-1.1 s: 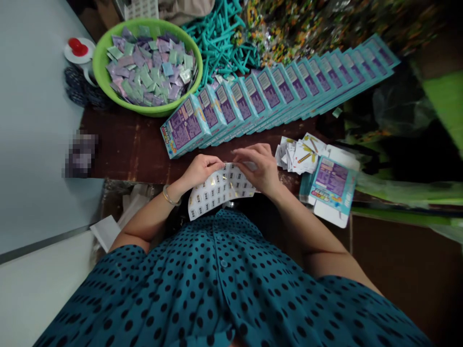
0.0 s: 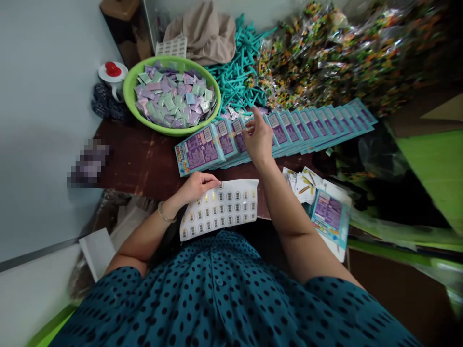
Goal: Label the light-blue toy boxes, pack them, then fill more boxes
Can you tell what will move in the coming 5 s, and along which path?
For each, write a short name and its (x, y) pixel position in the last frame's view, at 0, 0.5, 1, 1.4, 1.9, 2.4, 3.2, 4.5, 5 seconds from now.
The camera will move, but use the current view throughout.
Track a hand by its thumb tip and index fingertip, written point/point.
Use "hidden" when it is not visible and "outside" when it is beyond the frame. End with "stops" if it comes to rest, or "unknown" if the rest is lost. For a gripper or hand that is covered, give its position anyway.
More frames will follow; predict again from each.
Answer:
white sticker label sheet: (220, 206) (227, 207) (229, 206) (242, 204) (253, 199) (257, 202) (261, 201) (257, 205) (256, 203)
left hand: (222, 183)/(221, 189) (230, 183)/(229, 189) (232, 184)/(231, 190) (238, 186)/(236, 187) (254, 190)/(251, 191) (254, 189)/(250, 193) (258, 186)/(258, 188) (250, 185)/(248, 185) (248, 184)/(247, 185)
right hand: (240, 126)/(248, 106) (259, 124)/(257, 126) (242, 128)/(259, 103) (252, 189)/(253, 190) (263, 200)/(261, 181) (264, 190)/(268, 172) (268, 187)/(275, 171) (270, 120)/(281, 100) (284, 115)/(286, 112)

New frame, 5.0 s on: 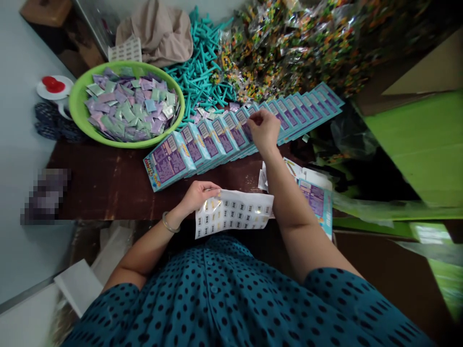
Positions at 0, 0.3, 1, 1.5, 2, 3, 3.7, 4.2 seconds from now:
white sticker label sheet: (233, 211) (231, 207) (243, 214) (250, 212) (242, 213) (240, 211) (237, 194) (240, 194)
left hand: (222, 192)/(222, 192) (219, 190)/(221, 190) (232, 193)/(231, 191) (241, 199)/(238, 200) (241, 197)/(239, 195) (239, 182)/(232, 190) (223, 181)/(221, 187) (226, 180)/(225, 185)
right hand: (249, 113)/(251, 109) (239, 146)/(243, 134) (246, 201)/(248, 202) (253, 200)/(251, 199) (247, 203)/(248, 177) (245, 190)/(240, 181) (277, 102)/(284, 95) (286, 106)/(294, 98)

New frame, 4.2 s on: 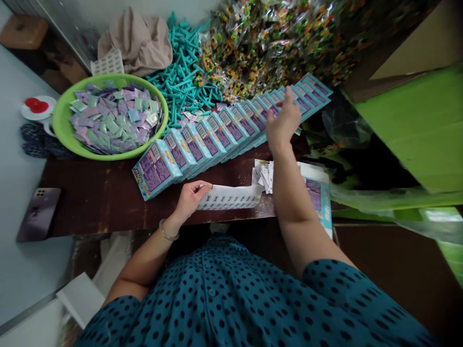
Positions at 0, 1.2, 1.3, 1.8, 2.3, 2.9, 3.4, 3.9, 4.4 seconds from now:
white sticker label sheet: (229, 198) (240, 226) (240, 226) (243, 228) (238, 216) (244, 219) (233, 212) (232, 199) (226, 223)
left hand: (212, 184)/(213, 189) (236, 203)/(237, 201) (236, 202)/(239, 201) (237, 199)/(237, 200) (242, 200)/(230, 204) (230, 201)/(220, 205) (221, 197)/(213, 202) (204, 189)/(200, 194) (199, 213)/(193, 193)
right hand: (268, 103)/(276, 94) (243, 207)/(239, 204) (243, 206)/(241, 203) (244, 200)/(242, 202) (241, 199)/(240, 180) (272, 104)/(283, 84) (287, 89)/(288, 93) (265, 160)/(262, 138) (253, 224)/(248, 214)

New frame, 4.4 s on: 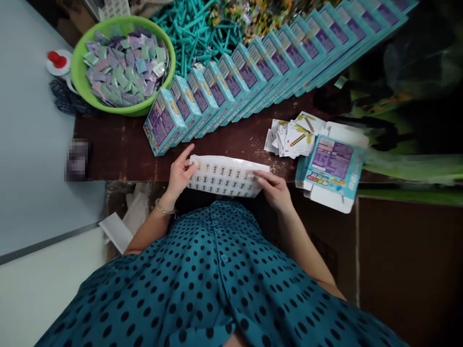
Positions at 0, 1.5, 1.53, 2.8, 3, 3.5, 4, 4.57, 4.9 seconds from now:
white sticker label sheet: (226, 177) (231, 177) (231, 177) (223, 183) (222, 181) (220, 182) (229, 176) (238, 179) (239, 174)
left hand: (200, 165)/(196, 148) (230, 178)/(227, 168) (229, 176)/(225, 171) (229, 169)/(220, 176) (226, 168)/(219, 174) (223, 167)/(217, 174) (237, 160)/(236, 159) (250, 157)/(251, 155) (249, 149)/(246, 152)
right hand: (254, 180)/(251, 172) (257, 171)/(251, 174) (256, 170)/(251, 174) (257, 171)/(255, 171) (272, 167)/(261, 165) (249, 169)/(248, 168) (254, 163)/(252, 165) (255, 154)/(253, 147) (250, 156)/(250, 147)

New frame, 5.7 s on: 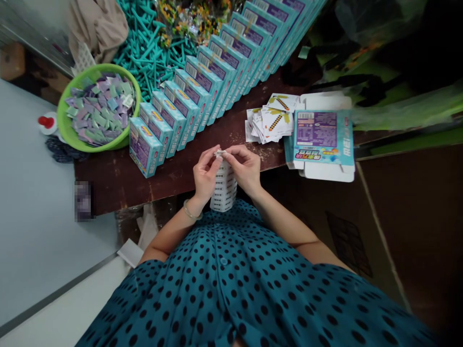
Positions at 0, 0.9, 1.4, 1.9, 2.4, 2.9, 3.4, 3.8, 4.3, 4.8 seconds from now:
white sticker label sheet: (224, 184) (221, 181) (210, 174) (208, 170) (219, 189) (217, 197) (211, 196) (185, 195) (172, 194) (178, 187)
left hand: (222, 158)/(222, 151) (229, 158)/(226, 149) (226, 156)/(230, 154) (224, 159)/(228, 162) (233, 161)/(231, 161) (233, 174)/(236, 169) (227, 172)/(227, 169) (190, 166)/(194, 166) (168, 166)/(173, 168) unknown
right hand: (224, 152)/(223, 153) (230, 147)/(231, 152) (234, 152)/(237, 160) (234, 154)/(236, 159) (238, 164)/(233, 155) (234, 168)/(229, 162) (257, 114)/(251, 120) (261, 9)/(269, 2) (261, 8)/outside outside

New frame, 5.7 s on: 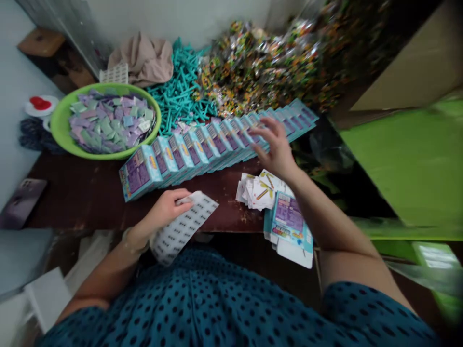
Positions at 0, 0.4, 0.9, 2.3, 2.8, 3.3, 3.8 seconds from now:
white sticker label sheet: (182, 226) (198, 215) (203, 236) (203, 244) (216, 220) (207, 234) (211, 230)
left hand: (196, 204)/(195, 207) (194, 211)/(192, 211) (198, 224)/(193, 228) (208, 226)/(208, 227) (213, 220)/(216, 218) (217, 218)/(215, 223) (219, 218)/(218, 220)
right hand: (247, 149)/(242, 139) (218, 211)/(220, 211) (223, 223)/(223, 224) (220, 230)/(217, 217) (218, 218)/(229, 190) (220, 217)/(234, 191) (222, 218)/(235, 193)

